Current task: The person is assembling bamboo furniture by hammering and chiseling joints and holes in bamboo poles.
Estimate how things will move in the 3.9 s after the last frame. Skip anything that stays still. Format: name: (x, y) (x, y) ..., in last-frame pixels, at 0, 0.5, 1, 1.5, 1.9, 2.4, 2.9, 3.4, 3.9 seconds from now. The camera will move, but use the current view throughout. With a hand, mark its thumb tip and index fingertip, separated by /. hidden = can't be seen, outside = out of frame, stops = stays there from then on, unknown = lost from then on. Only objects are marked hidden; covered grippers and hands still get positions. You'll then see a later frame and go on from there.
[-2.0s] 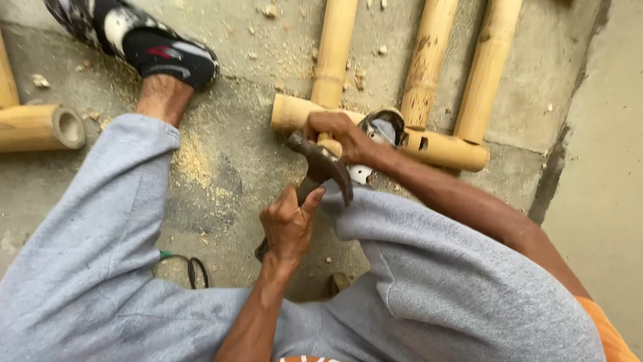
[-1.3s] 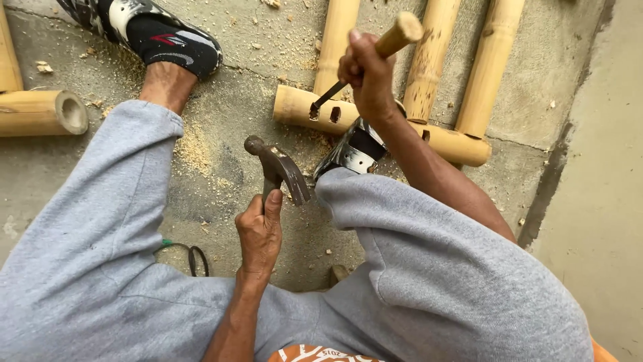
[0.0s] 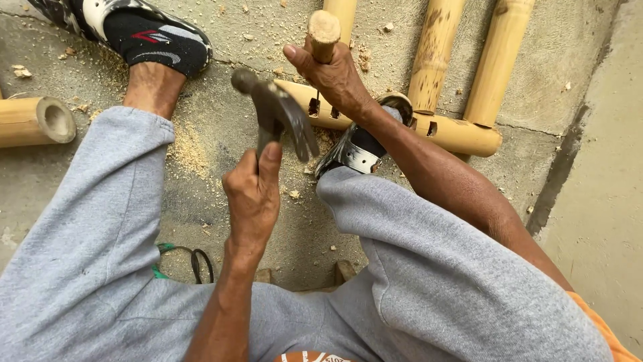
claw hammer: (269, 136) (291, 47) outside (292, 44) (348, 32) (387, 50) (349, 73) (375, 45) (314, 234)
chisel with pale wooden handle: (321, 55) (321, 58) (328, 49) (357, 38) (365, 54) (352, 72) (341, 87) (365, 64) (360, 284)
left hand: (270, 156)/(274, 179) (289, 62)/(260, 105) (272, 30)/(252, 87) (287, 59)/(264, 112) (346, 46)/(311, 95) (394, 72)/(345, 88) (358, 87)/(313, 110) (380, 71)/(331, 105) (324, 185)/(325, 162)
right hand: (291, 53)/(313, 72) (297, 51)/(301, 32) (294, 43)/(313, 73) (357, 9)/(353, 46) (354, 42)/(346, 53) (351, 57)/(336, 63) (330, 75)/(330, 68) (341, 64)/(336, 53) (312, 313)/(281, 287)

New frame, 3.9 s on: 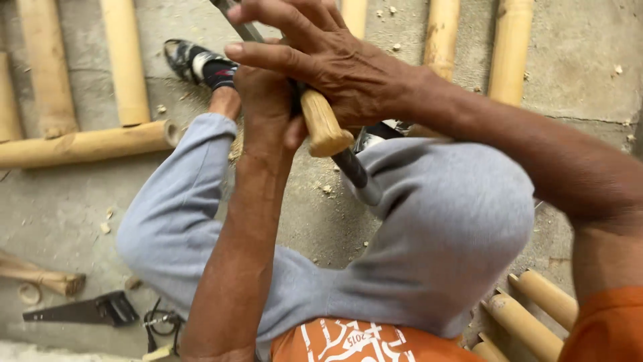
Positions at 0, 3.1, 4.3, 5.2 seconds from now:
long-handled carving knife with red band: hidden hidden (362, 161) (347, 163)
left hand: (281, 36)/(294, 44) (99, 205)/(105, 203) (358, 115)/(360, 121) (349, 125)/(349, 137)
right hand: (290, 143)/(243, 45) (397, 60)/(398, 58) (344, 119)/(358, 85) (345, 120)/(359, 90)

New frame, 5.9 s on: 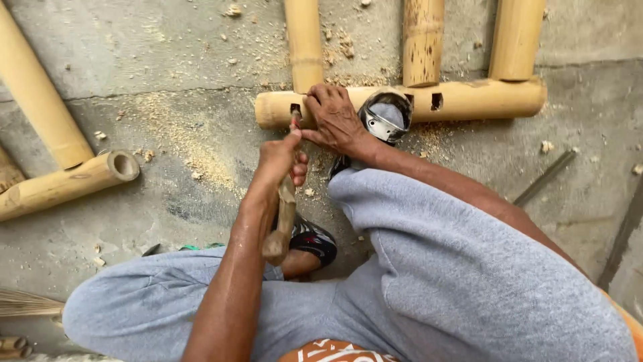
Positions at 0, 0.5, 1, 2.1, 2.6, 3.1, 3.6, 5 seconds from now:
long-handled carving knife with red band: (287, 191) (308, 165) (294, 54) (280, 78) (304, 164) (301, 202) (295, 206) (316, 185)
left hand: (299, 133)/(306, 140) (289, 134)/(285, 100) (324, 56)/(314, 48) (299, 70)/(301, 81) (238, 133)/(261, 128) (313, 184)/(298, 159) (313, 177)/(303, 149) (324, 157)/(329, 141)
right hand: (295, 136)/(308, 98) (305, 116)/(299, 111) (307, 91)/(299, 81) (307, 108)/(298, 96) (275, 102)/(274, 93) (341, 126)/(348, 86) (329, 132)/(345, 87) (323, 127)/(338, 86)

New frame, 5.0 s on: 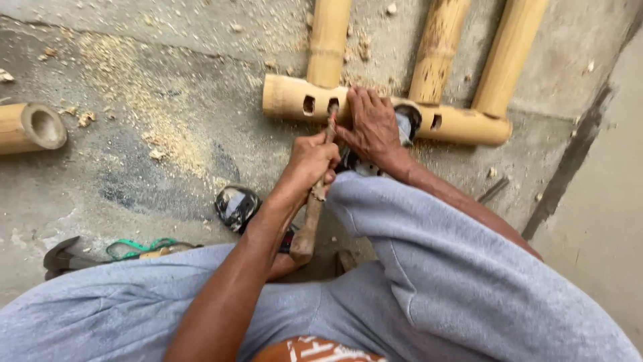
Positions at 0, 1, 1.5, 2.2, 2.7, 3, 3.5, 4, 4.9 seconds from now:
long-handled carving knife with red band: (318, 186) (381, 57) (321, 16) (340, 165) (335, 211) (339, 197) (316, 186) (299, 171) (204, 277)
left hand: (335, 160)/(336, 144) (407, 71)/(387, 79) (360, 21)/(355, 31) (341, 99)/(358, 124) (352, 178)/(344, 159) (357, 159)/(347, 142) (340, 155)/(326, 135) (326, 145)/(316, 139) outside
right hand: (330, 128)/(353, 92) (356, 100)/(350, 97) (345, 80)/(336, 74) (347, 128)/(352, 110) (353, 143)/(366, 107) (333, 149)/(361, 96) (329, 140)/(359, 98) (348, 130)/(353, 119) (353, 167)/(354, 164)

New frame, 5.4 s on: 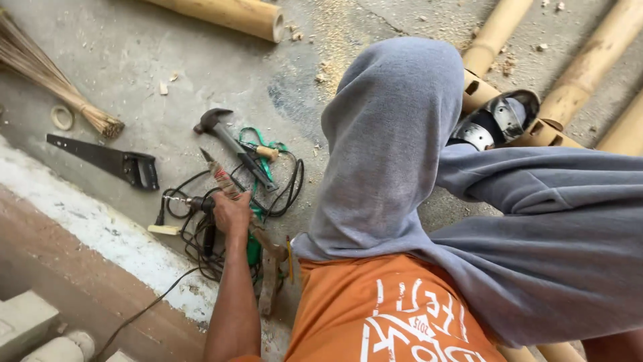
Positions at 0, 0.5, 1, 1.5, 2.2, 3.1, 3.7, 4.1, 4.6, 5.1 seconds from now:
long-handled carving knife with red band: (246, 216) (224, 171) hidden hidden hidden hidden hidden hidden hidden hidden
bamboo frame with three rungs and square holes: (583, 75) (583, 75) (583, 75) (576, 36) outside outside outside (595, 11) (592, 5) (588, 10)
left hand: (244, 192)/(227, 198) (211, 146)/(194, 158) unknown
right hand: (354, 167)/(357, 166) (577, 200)/(574, 202) outside (598, 84)/(614, 99) outside (488, 26)/(487, 44) (598, 72)/(598, 89) (642, 113)/(639, 136) outside (617, 107)/(620, 115)

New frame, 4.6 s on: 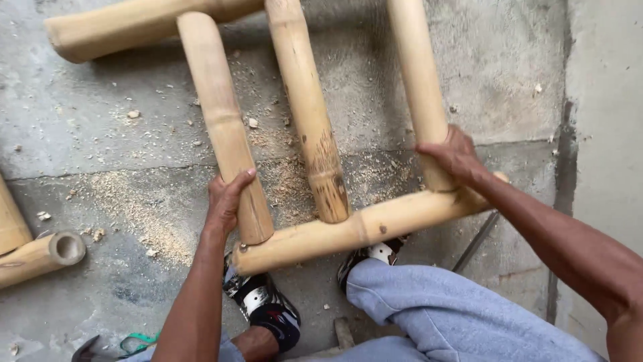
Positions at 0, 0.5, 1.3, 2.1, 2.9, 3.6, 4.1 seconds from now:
bamboo frame with three rungs and square holes: (306, 106) (310, 105) (315, 101) (323, 101) (321, 90) (297, 82) (299, 75)
left hand: (254, 175)/(243, 170) (254, 157)/(237, 159) (250, 145)/(239, 153) (247, 127)/(235, 136) (242, 135)/(228, 137) (234, 105)/(240, 113) (226, 103)/(235, 119)
right hand: (414, 149)/(437, 136) (404, 143)/(418, 132) (415, 135)/(434, 130) (410, 151)/(425, 146) (432, 140)/(462, 127) (432, 119)/(467, 93) (431, 112)/(464, 93)

